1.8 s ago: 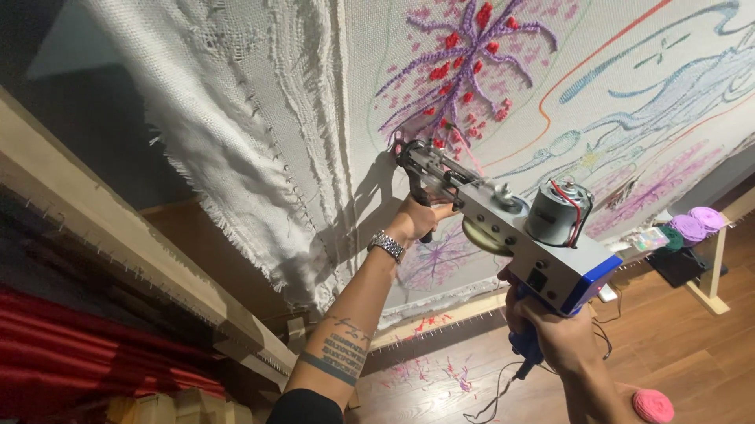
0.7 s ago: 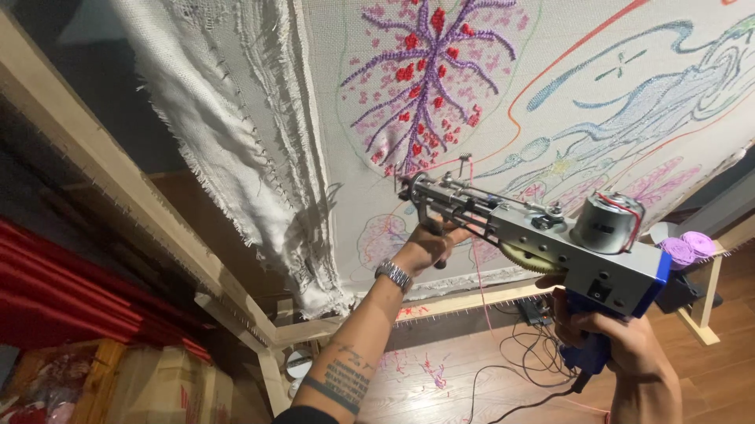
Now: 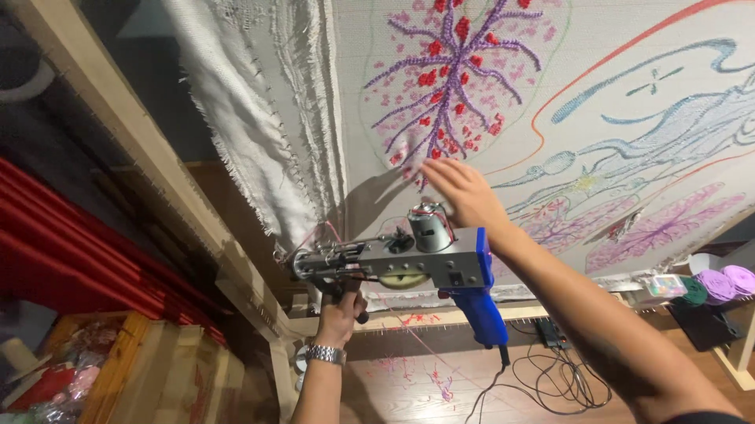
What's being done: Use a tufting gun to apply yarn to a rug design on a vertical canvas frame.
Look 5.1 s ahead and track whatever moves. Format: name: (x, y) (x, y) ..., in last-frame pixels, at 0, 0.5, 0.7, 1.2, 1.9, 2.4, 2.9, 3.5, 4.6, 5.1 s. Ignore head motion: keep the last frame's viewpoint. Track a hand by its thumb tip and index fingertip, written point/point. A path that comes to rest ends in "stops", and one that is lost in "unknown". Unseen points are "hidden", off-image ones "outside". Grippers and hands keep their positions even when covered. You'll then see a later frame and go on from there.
silver and blue tufting gun: (401, 261) (389, 287) (389, 295) (392, 307) (421, 301) (390, 311) (369, 335) (367, 345) (357, 298) (445, 318)
pink yarn strand: (419, 342) (410, 344) (413, 345) hidden hidden hidden hidden (421, 341) outside (569, 410)
left hand: (354, 280)/(358, 309) (338, 302)/(340, 310) (338, 306)/(339, 312) (339, 314)/(338, 316) (359, 298)/(362, 304) (347, 305)/(349, 306) (336, 301)/(348, 292) (316, 293)/(325, 284) (391, 290)/(396, 281) (421, 283)/(424, 270)
right hand: (437, 192)/(420, 167) (408, 183)/(403, 143) (408, 181)/(402, 143) (404, 181)/(403, 145) (428, 263)/(424, 240) (414, 192)/(418, 195) (420, 195)/(419, 196) (419, 202)/(419, 205) outside unknown

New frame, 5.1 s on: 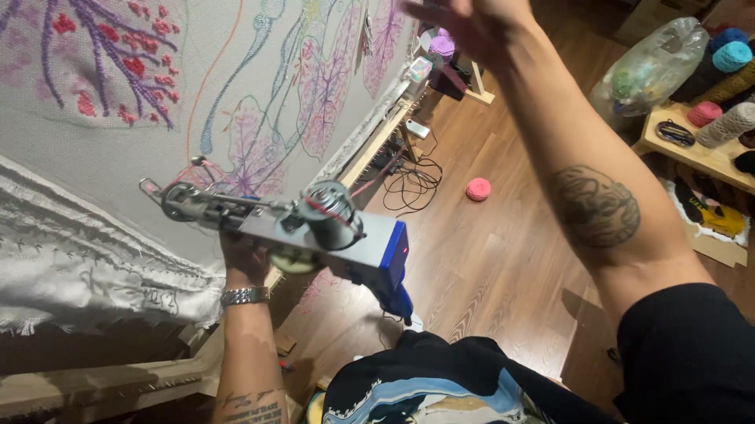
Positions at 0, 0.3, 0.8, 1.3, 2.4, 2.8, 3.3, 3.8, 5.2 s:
silver and blue tufting gun: (301, 236) (291, 238) (261, 252) (315, 175) (346, 185) (350, 179) (355, 178) (354, 176) (327, 159)
pink yarn strand: (429, 205) (413, 195) (380, 173) hidden (293, 292) (293, 295) (303, 289) (299, 292) (289, 271)
left hand: (254, 230)/(246, 218) (234, 243)/(228, 237) (220, 246)/(219, 233) (255, 215)/(246, 218) (266, 219)/(277, 225) (286, 226)/(288, 226) (288, 225)/(286, 220) (283, 220)/(285, 227) (264, 187)/(261, 185)

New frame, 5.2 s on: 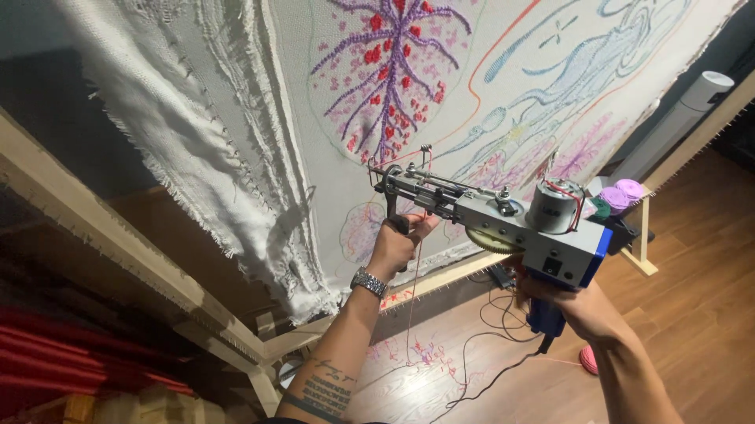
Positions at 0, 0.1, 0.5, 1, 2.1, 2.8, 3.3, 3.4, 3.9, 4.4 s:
silver and blue tufting gun: (501, 226) (499, 225) (491, 222) (511, 225) (466, 208) (470, 208) (484, 217) (482, 215) (462, 202) (440, 201)
pink yarn strand: (413, 294) (413, 293) (407, 277) (422, 263) (395, 259) (392, 271) (410, 272) (410, 272) (397, 271) (390, 256)
left hand: (435, 223)/(428, 220) (431, 220)/(424, 218) (429, 205)/(425, 200) (376, 177)/(375, 132) (358, 161)/(361, 116) (405, 207)/(397, 195) (415, 203)/(414, 196) (414, 203)/(414, 196) (409, 191)/(406, 189) (387, 192)/(394, 184)
right hand: (520, 285)/(524, 285) (515, 289)/(514, 281) (513, 284)/(512, 269) (523, 289)/(518, 261) (486, 272)/(483, 260) (478, 278)/(472, 268) (495, 282)/(494, 275) (491, 279)/(490, 273) (475, 268)/(474, 257) (442, 270)/(441, 275)

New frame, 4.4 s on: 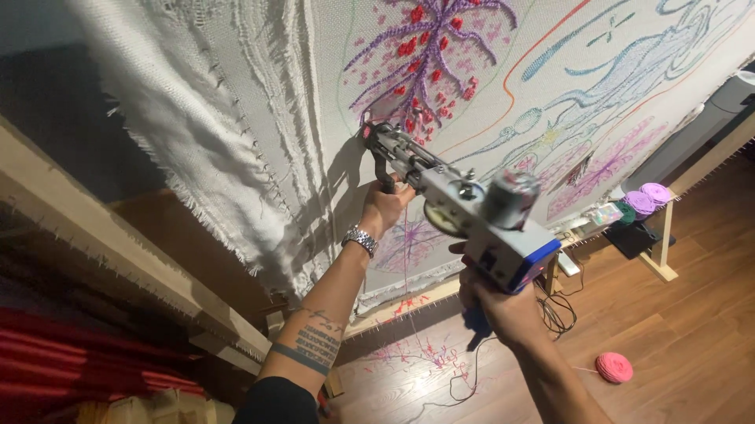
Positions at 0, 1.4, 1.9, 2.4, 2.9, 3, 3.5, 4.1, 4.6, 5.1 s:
silver and blue tufting gun: (462, 206) (526, 222) (552, 229) (541, 227) (539, 225) (535, 222) (529, 224) (516, 218) (485, 207) (459, 199)
pink yarn strand: (406, 259) (415, 284) (433, 290) (424, 291) (418, 292) (419, 291) (415, 293) (407, 287) (410, 274) (408, 268)
left hand: (406, 193)/(413, 186) (446, 210)/(456, 208) (462, 219)/(469, 216) (454, 227)/(459, 222) (439, 232)/(444, 240) (438, 231)/(444, 232) (443, 215)/(451, 216) (438, 215)/(442, 215) (431, 201)/(427, 196) (419, 183)/(416, 181)
right hand: (465, 280)/(463, 286) (544, 299)/(528, 260) (578, 313)/(565, 276) (565, 311)/(541, 274) (565, 310)/(537, 274) (563, 309)/(538, 281) (554, 309)/(527, 270) (536, 303)/(513, 270) (497, 290)/(492, 274) (465, 279)/(461, 262)

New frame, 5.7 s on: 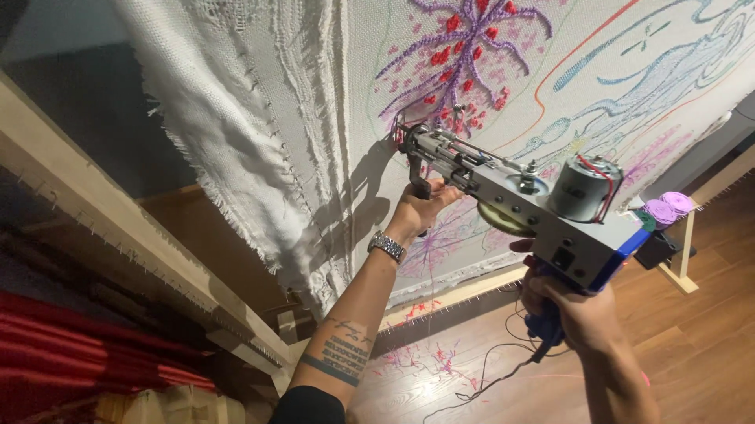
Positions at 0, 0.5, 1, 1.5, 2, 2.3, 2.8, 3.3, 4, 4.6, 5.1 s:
silver and blue tufting gun: (517, 206) (587, 226) (576, 232) (556, 228) (508, 211) (499, 205) (518, 203) (585, 226) (565, 230) (514, 207) (516, 200)
pink yarn strand: (431, 265) (451, 291) (460, 300) (448, 296) (444, 273) (440, 263) (440, 264) (461, 289) (459, 295) (446, 273) (445, 266)
left hand: (453, 194)/(446, 184) (485, 211)/(492, 210) (485, 232)/(485, 237) (479, 232)/(478, 231) (463, 202)/(453, 193) (452, 188)/(447, 183) (459, 191)/(450, 183) (491, 213)/(494, 212) (487, 234)/(482, 234) (468, 202)/(461, 198) (468, 193)/(459, 186)
right hand: (536, 290)/(525, 246) (613, 321)/(598, 281) (607, 330)/(581, 282) (590, 321)/(563, 279) (530, 296)/(526, 276) (516, 286)/(513, 272) (530, 283)/(530, 266) (616, 322)/(588, 271) (598, 323)/(571, 273) (541, 289)/(536, 276) (542, 280)/(541, 277)

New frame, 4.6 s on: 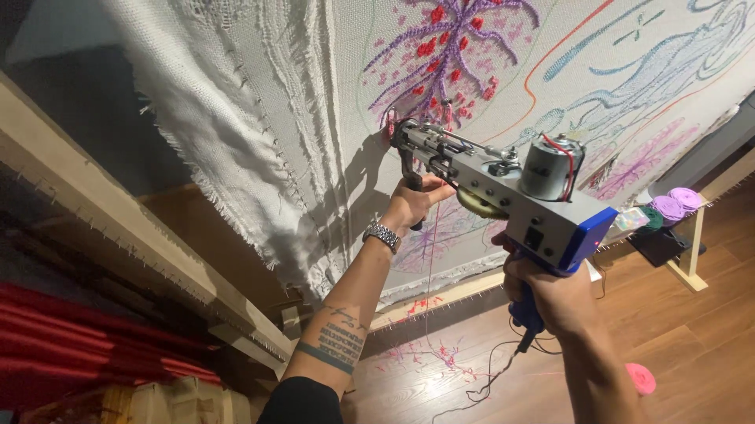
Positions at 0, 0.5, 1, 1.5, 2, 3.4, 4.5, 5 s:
silver and blue tufting gun: (493, 192) (495, 186) (546, 201) (584, 222) (548, 215) (512, 191) (563, 220) (543, 210)
pink yarn strand: (432, 259) (432, 253) (441, 267) (460, 285) (448, 282) (434, 257) (452, 286) (447, 278)
left hand: (452, 190)/(446, 186) (452, 181)/(445, 176) (466, 196)/(470, 196) (488, 212)/(490, 215) (479, 219)/(476, 216) (464, 184)/(458, 185) (479, 221)/(476, 225) (471, 214)/(470, 217)
right hand: (513, 266)/(508, 254) (513, 257)/(512, 255) (575, 286)/(554, 242) (612, 313)/(588, 268) (578, 305)/(555, 261) (536, 271)/(527, 231) (596, 310)/(568, 267) (575, 299)/(551, 260)

